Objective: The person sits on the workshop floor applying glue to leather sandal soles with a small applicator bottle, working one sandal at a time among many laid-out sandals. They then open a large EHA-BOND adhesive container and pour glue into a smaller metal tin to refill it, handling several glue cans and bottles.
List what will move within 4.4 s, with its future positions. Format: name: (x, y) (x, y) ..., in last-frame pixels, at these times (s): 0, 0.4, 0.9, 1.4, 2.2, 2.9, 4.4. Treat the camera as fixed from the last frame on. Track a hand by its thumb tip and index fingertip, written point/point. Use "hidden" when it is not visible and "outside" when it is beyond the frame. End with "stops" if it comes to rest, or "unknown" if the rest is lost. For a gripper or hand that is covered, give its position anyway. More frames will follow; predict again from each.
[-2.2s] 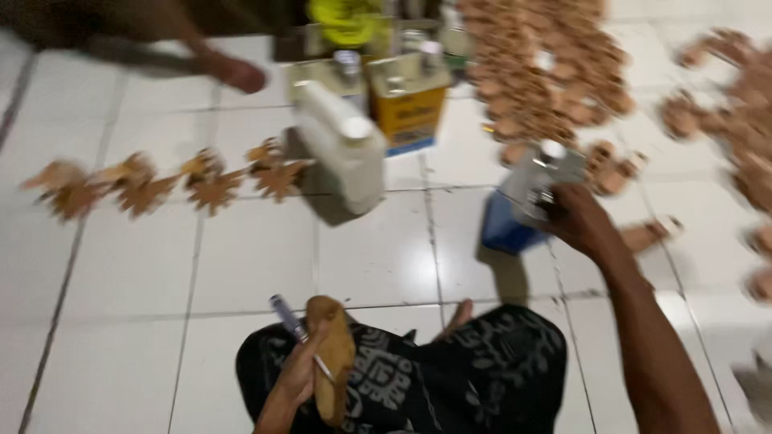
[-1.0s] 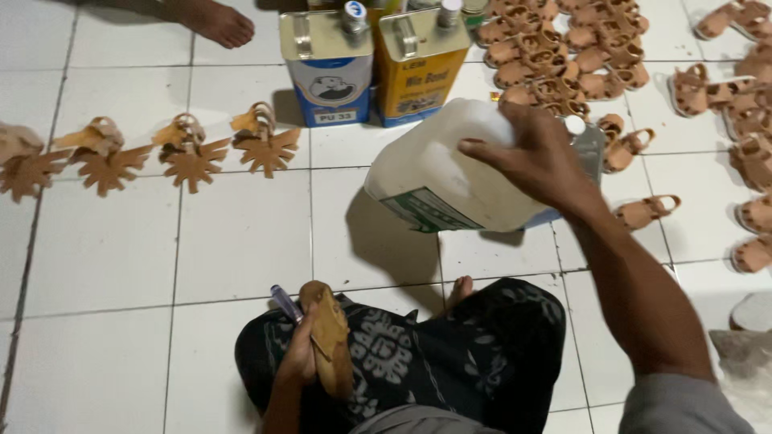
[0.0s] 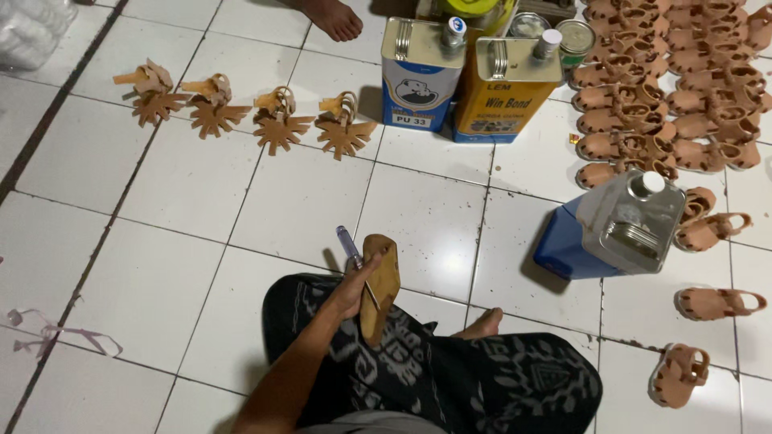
blue and white EHA-BOND glue can: (609, 229) (609, 229) (609, 229) (609, 229) (609, 229) (554, 251) (477, 283)
blue and silver PU 33 glue tin: (421, 75) (421, 75) (423, 94) (403, 191) (358, 195) stops
wooden shoe last: (379, 287) (386, 300) (394, 299) (390, 309) (433, 335) (396, 277) (418, 339)
purple-handled screwdriver: (351, 250) (356, 266) (363, 273) (359, 279) (623, 270) (544, 286) (416, 248)
small screw cap with blue logo: (455, 29) (455, 29) (466, 50) (447, 151) (386, 184) stops
left hand: (376, 257)/(386, 259) (378, 270)/(394, 273) (384, 278)/(401, 279) (382, 287)/(396, 286) (459, 336)/(458, 309) (421, 257)/(413, 236) (432, 333)/(440, 277)
right hand: (713, 385)/(745, 381) (583, 215)/(598, 190) (423, 84)/(427, 86) (392, 169)/(401, 168) (592, 264)/(594, 263) (547, 304)/(549, 262) (459, 354)/(424, 314)

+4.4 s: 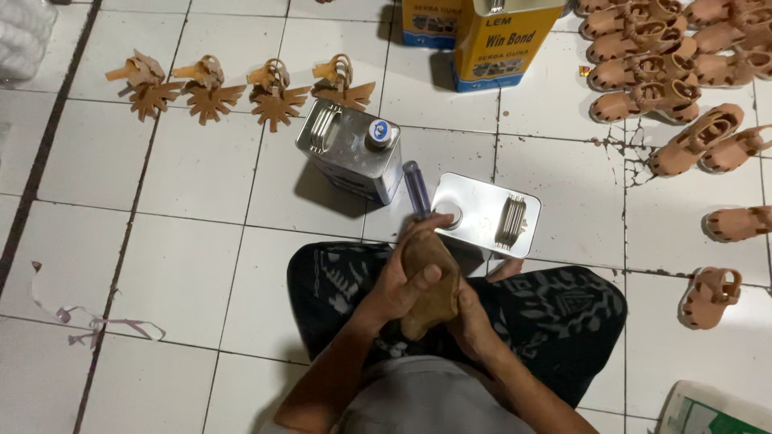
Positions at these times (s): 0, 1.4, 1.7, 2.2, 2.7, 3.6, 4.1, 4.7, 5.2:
blue and white EHA-BOND glue can: (485, 219) (485, 219) (485, 219) (485, 219) (480, 199) (476, 226) (489, 220) (481, 211) (466, 207)
wooden shoe last: (429, 283) (553, 314) (564, 322) (555, 289) (564, 194) (573, 233) (585, 250) (542, 263) (500, 260)
purple-handled screwdriver: (417, 193) (450, 130) (454, 135) (445, 140) (428, 216) (399, 213) (429, 191) (421, 182) (397, 173)
left hand: (439, 272)/(445, 220) (473, 141)/(470, 138) (480, 140)/(470, 151) (472, 146)/(466, 151) (443, 226)/(430, 228) (419, 214)/(416, 203) (447, 197)/(444, 183) (451, 177)/(443, 206) (424, 164)/(429, 184)
right hand: (471, 294)/(435, 263) (576, 311)/(532, 301) (569, 343)/(540, 310) (550, 305)/(524, 278) (556, 203)/(535, 194) (554, 247)/(540, 230) (554, 261)/(551, 244) (521, 277)/(516, 255) (473, 278)/(480, 247)

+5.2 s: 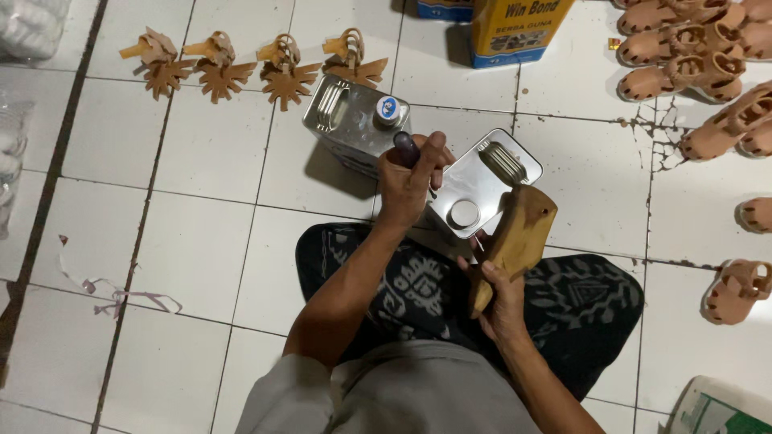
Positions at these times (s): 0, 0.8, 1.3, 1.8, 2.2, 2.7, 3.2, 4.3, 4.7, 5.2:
blue and white EHA-BOND glue can: (480, 187) (468, 203) stops
wooden shoe last: (515, 244) (562, 253) (536, 189) (549, 163) (558, 143) (630, 189) (545, 161) (566, 165) (514, 156) (516, 147)
purple-handled screwdriver: (408, 151) (425, 159) (434, 155) (444, 156) (434, 157) (488, 151) (492, 154) (438, 168) (423, 213) (419, 164)
left hand: (436, 141)/(442, 163) (454, 153)/(444, 172) (461, 147)/(443, 168) (469, 151)/(452, 171) (462, 155)/(449, 175) (514, 146)/(492, 170) (518, 155)/(511, 159) (471, 161)/(454, 187) (457, 194)/(448, 212) (459, 157)/(439, 188)
right hand: (486, 262)/(494, 230) (533, 283)/(524, 254) (519, 261)/(549, 195) (552, 237)/(592, 166) (536, 209)/(570, 162) (574, 243)/(590, 220) (555, 221)/(585, 166) (532, 204)/(586, 175) (495, 196)/(542, 167) (494, 183)/(540, 161)

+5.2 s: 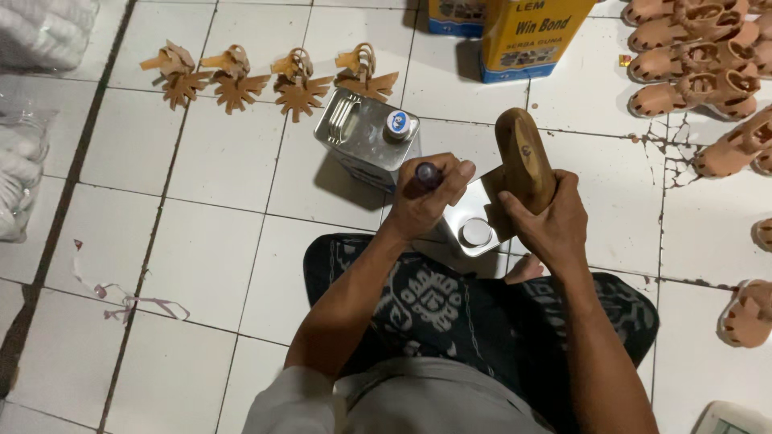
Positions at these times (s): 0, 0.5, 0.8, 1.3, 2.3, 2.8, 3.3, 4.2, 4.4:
wooden shoe last: (525, 160) (528, 158) (530, 159) (567, 162) (519, 176) (541, 169) (546, 171) (601, 160) (594, 163)
purple-handled screwdriver: (427, 176) (449, 171) (449, 171) (465, 169) (480, 175) (444, 173) (418, 150) (444, 168) (461, 169)
left hand: (467, 170)/(447, 200) (481, 169)/(449, 192) (481, 169)/(451, 193) (494, 168)/(466, 191) (510, 176)/(497, 181) (467, 169)/(452, 192) (451, 141)/(434, 175) (472, 159)/(460, 188) (482, 163)/(471, 184)
right hand: (502, 196)/(549, 175) (506, 195)/(551, 174) (508, 196)/(554, 177) (552, 202)/(588, 170) (529, 216)/(560, 162) (530, 198)/(567, 176) (523, 204)/(565, 187) (588, 194)/(606, 180) (627, 222)/(643, 188)

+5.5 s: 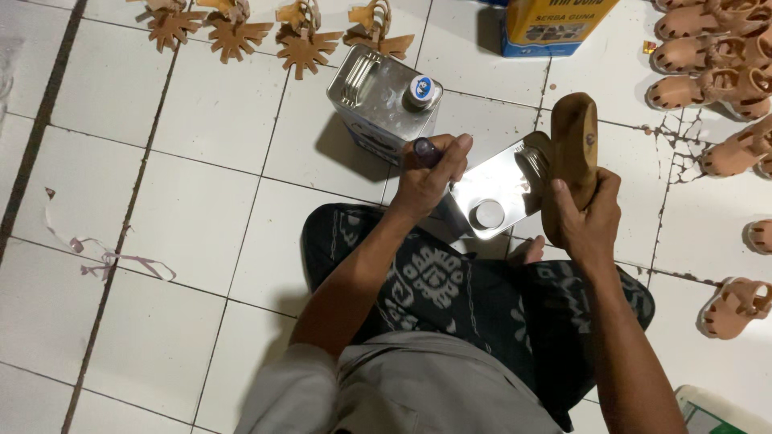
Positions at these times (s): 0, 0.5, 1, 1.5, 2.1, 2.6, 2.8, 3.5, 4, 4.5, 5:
wooden shoe last: (573, 157) (572, 157) (570, 162) (567, 168) (562, 163) (642, 177) (674, 241) (637, 269) stops
purple-handled screwdriver: (426, 153) (443, 148) (466, 154) (441, 158) (387, 152) (363, 164) (354, 147) (357, 101) (366, 104) stops
small screw cap with blue logo: (421, 88) (421, 88) (421, 88) (421, 88) (421, 88) (421, 88) (421, 88) (421, 88) (414, 96) (434, 97) (439, 106)
left hand: (467, 139)/(454, 176) (478, 137)/(464, 174) (504, 140)/(477, 168) (480, 149)/(464, 177) (414, 142)/(411, 168) (391, 147)/(399, 172) (384, 133)/(390, 159) (377, 99)/(335, 67) (397, 106)/(356, 71) stops
right hand: (557, 184)/(588, 173) (560, 180)/(587, 171) (665, 234)/(684, 198) (562, 193)/(603, 174) (548, 200)/(591, 183) (627, 214)/(678, 200) (653, 261)/(673, 266) (673, 263)/(691, 267) (427, 121)/(416, 76) (461, 105)/(471, 89) (438, 127)/(444, 96)

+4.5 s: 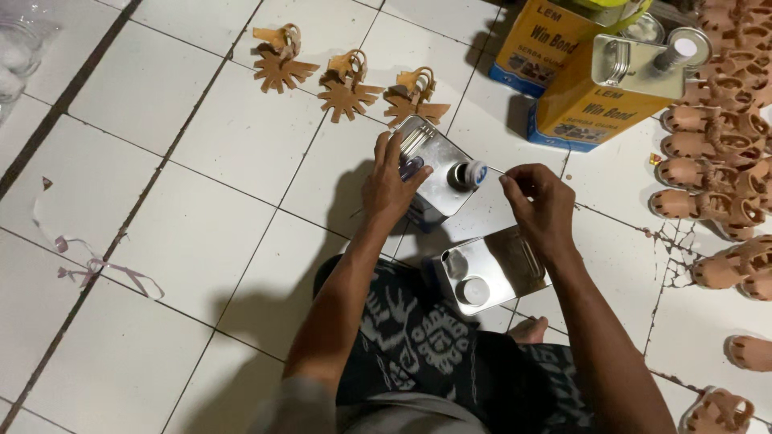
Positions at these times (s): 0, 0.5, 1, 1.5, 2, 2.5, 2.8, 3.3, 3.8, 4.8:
blue and white EHA-BOND glue can: (489, 270) (489, 270) (489, 270) (489, 270) (525, 265) (585, 295) (568, 292) (603, 259) (667, 218) (697, 133)
blue and silver PU 33 glue tin: (434, 169) (434, 169) (434, 169) (434, 169) (434, 169) (434, 169) (434, 169) (434, 169) (434, 169) (485, 205)
purple-handled screwdriver: (409, 170) (412, 170) (414, 175) (363, 230) (388, 259) (388, 259) (388, 259) (388, 259) (388, 259) hidden
small screw cap with blue logo: (476, 174) (478, 181) (574, 235) (564, 263) (553, 296) stops
left hand: (430, 171)/(397, 132) (428, 171)/(395, 132) (421, 172)/(395, 136) (358, 233)/(357, 228) (430, 304)/(434, 229) (516, 325)/(503, 241) (518, 324)/(501, 237) (566, 306)/(532, 236) (591, 299)/(580, 254) (473, 215)/(435, 181)
right hand: (494, 181)/(504, 168) (467, 195)/(478, 169) (557, 236)/(581, 228) (520, 274)/(545, 256) (557, 259)/(583, 259) (626, 306)/(674, 273) (627, 312)/(616, 290) (560, 345)/(525, 316) (691, 302)/(639, 239) outside/(759, 142)

